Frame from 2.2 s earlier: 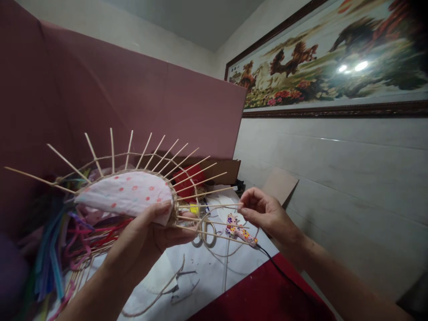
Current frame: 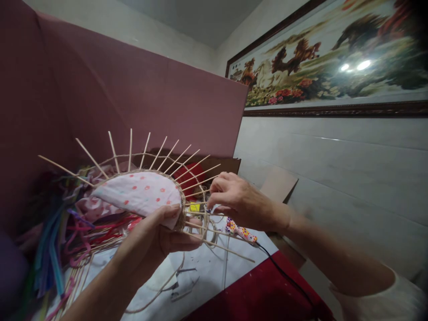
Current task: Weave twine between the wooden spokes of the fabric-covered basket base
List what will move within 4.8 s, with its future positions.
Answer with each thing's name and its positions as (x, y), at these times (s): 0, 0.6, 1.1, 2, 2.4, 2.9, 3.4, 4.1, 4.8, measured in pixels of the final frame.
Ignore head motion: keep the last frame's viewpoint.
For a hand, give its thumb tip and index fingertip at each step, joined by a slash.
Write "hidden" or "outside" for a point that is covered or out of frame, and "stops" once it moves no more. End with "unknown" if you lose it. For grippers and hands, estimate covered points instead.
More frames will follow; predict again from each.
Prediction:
left hand: (181, 210)/(194, 211) (183, 211)/(195, 211) (184, 209)/(199, 212) (183, 207)/(199, 210) (183, 207)/(198, 210) (183, 204)/(200, 209) (182, 207)/(197, 211) (185, 209)/(201, 207) (185, 209)/(206, 210)
right hand: (214, 208)/(212, 210) (213, 207)/(213, 211) (212, 207)/(213, 211) (214, 205)/(213, 209) (215, 205)/(216, 210) (215, 205)/(215, 209) (217, 205)/(215, 209) (214, 205)/(218, 212) (220, 200)/(220, 204)

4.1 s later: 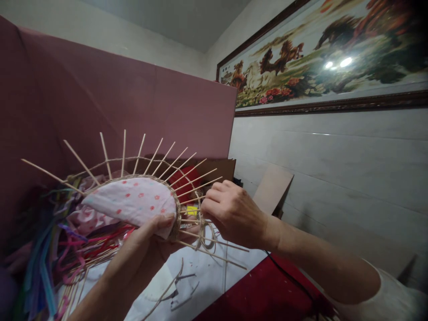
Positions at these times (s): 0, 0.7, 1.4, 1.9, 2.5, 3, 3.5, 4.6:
jute twine: (206, 229) (205, 226) (211, 217) (209, 222) (204, 230) (203, 236) (203, 237) (200, 239)
floral-patterned hot glue gun: (239, 235) (239, 235) (239, 235) (239, 235) (239, 235) (236, 226) (237, 223) (240, 213)
right hand: (207, 209)/(211, 216) (213, 204)/(213, 208) (231, 193)/(232, 194) (204, 203)/(209, 202) (211, 205)/(211, 205) (239, 241)/(238, 226) (240, 233)/(240, 224) (244, 229)/(245, 239)

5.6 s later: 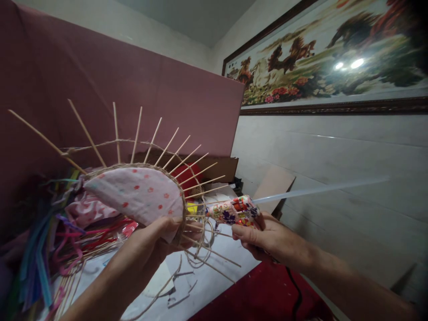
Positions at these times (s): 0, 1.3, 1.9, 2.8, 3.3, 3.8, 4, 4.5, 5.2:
polka-dot fabric basket base with wooden spokes: (139, 195) (138, 196) (137, 196) (136, 195) (134, 196) (136, 196) (136, 196) (129, 193) (126, 190)
floral-patterned hot glue gun: (236, 213) (236, 214) (236, 214) (236, 213) (238, 208) (233, 209) (238, 201) (254, 189) (247, 231)
left hand: (181, 219)/(201, 219) (180, 220)/(201, 222) (179, 220)/(199, 222) (179, 221)/(201, 223) (179, 217)/(197, 222) (180, 221)/(200, 222) (180, 219)/(199, 220) (174, 214)/(191, 217) (170, 212)/(191, 216)
right hand: (231, 227)/(250, 244) (231, 227)/(249, 246) (231, 228)/(251, 244) (232, 227)/(253, 245) (234, 221)/(242, 235) (231, 223)/(244, 241) (234, 217)/(237, 230) (249, 200)/(247, 205) (230, 209)/(223, 201)

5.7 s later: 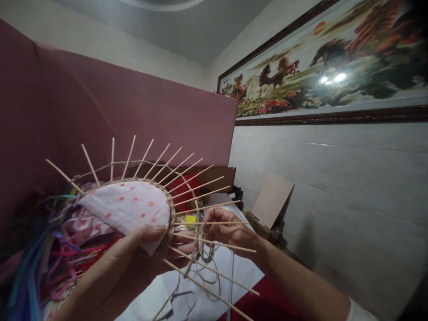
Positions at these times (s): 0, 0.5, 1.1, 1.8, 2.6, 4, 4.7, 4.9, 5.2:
polka-dot fabric basket base with wooden spokes: (129, 206) (131, 208) (133, 207) (131, 208) (130, 207) (139, 205) (132, 200) stops
jute twine: (202, 243) (201, 244) (201, 244) (200, 248) (200, 249) (194, 250) stops
left hand: (169, 228)/(189, 228) (169, 230)/(188, 234) (171, 229)/(192, 236) (170, 230)/(192, 233) (170, 233)/(188, 227) (164, 223)/(171, 214) (161, 224)/(170, 213) (163, 222)/(173, 214) (165, 222)/(176, 214)
right hand: (213, 226)/(207, 223) (208, 216)/(212, 224) (202, 218)/(210, 225) (200, 228)/(206, 228) (199, 229)/(202, 230) (191, 226)/(193, 229) unknown

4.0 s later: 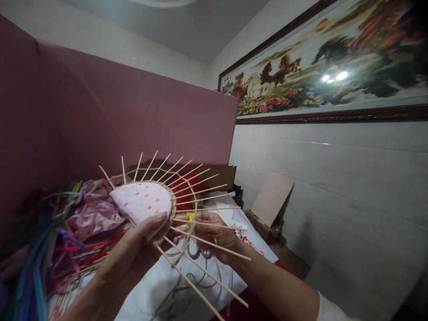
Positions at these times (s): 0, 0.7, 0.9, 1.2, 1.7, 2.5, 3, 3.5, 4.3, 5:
polka-dot fabric basket base with wooden spokes: (142, 202) (135, 197) (136, 198) (135, 197) (133, 197) (129, 200) (122, 199) (125, 193) (132, 191) (137, 192)
jute twine: (196, 246) (195, 244) (194, 244) (196, 243) (195, 244) (197, 243) (192, 245) (183, 245) stops
left hand: (167, 220)/(173, 211) (164, 220)/(172, 210) (166, 218)/(176, 211) (168, 218)/(179, 211) (168, 219)/(180, 212) (161, 216)/(171, 209) (156, 213)/(166, 207) (159, 204)/(166, 196) (160, 203)/(168, 195) (165, 204)/(174, 195)

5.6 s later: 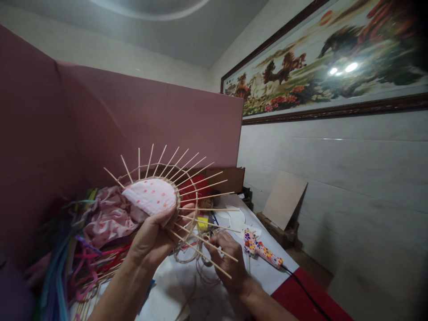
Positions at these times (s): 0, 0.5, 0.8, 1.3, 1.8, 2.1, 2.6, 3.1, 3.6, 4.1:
polka-dot fabric basket base with wooden spokes: (152, 196) (155, 194) (157, 195) (162, 196) (163, 196) (163, 197) (165, 197) stops
left hand: (177, 209)/(185, 199) (180, 212)/(189, 205) (182, 212)/(192, 206) (186, 215)/(196, 210) (188, 216)/(195, 210) (190, 217)/(197, 212) (192, 218)/(199, 211) stops
right hand: (209, 242)/(209, 250) (208, 243)/(211, 250) (208, 241)/(210, 251) (215, 238)/(213, 243) (216, 239)/(214, 244) (215, 240)/(213, 246) (215, 240)/(214, 248) (215, 240)/(214, 247) (216, 239)/(215, 245) (220, 234)/(218, 228)

